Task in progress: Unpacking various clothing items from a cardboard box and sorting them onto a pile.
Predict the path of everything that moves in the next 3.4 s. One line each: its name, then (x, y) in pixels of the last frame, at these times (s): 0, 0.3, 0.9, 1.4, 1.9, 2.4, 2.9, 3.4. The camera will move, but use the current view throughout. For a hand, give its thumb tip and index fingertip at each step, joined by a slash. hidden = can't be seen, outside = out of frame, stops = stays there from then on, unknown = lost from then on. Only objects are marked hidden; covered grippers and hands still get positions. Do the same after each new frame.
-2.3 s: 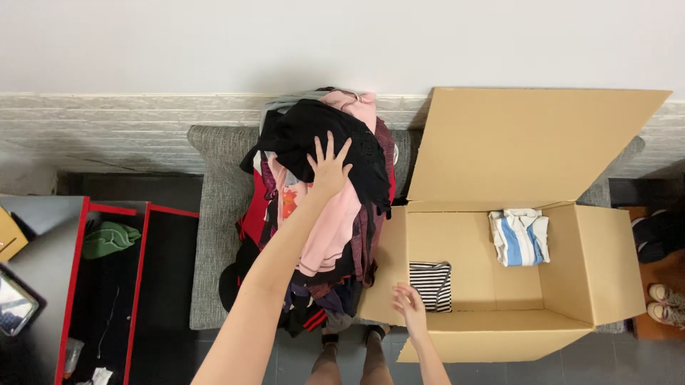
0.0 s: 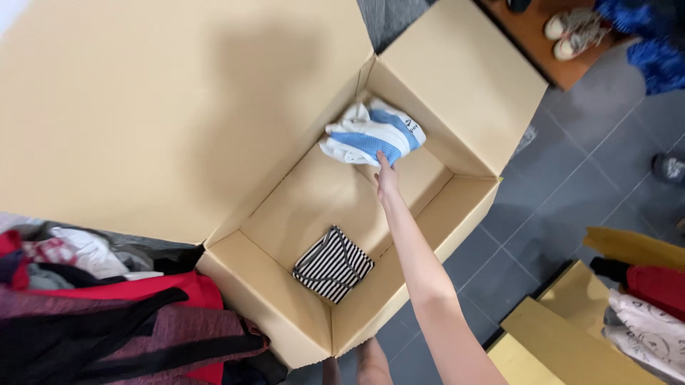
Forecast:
blue and white striped jacket: (374, 135) (387, 166) outside outside outside outside outside outside
right hand: (377, 147)/(387, 154) (389, 173)/(390, 164) outside unknown

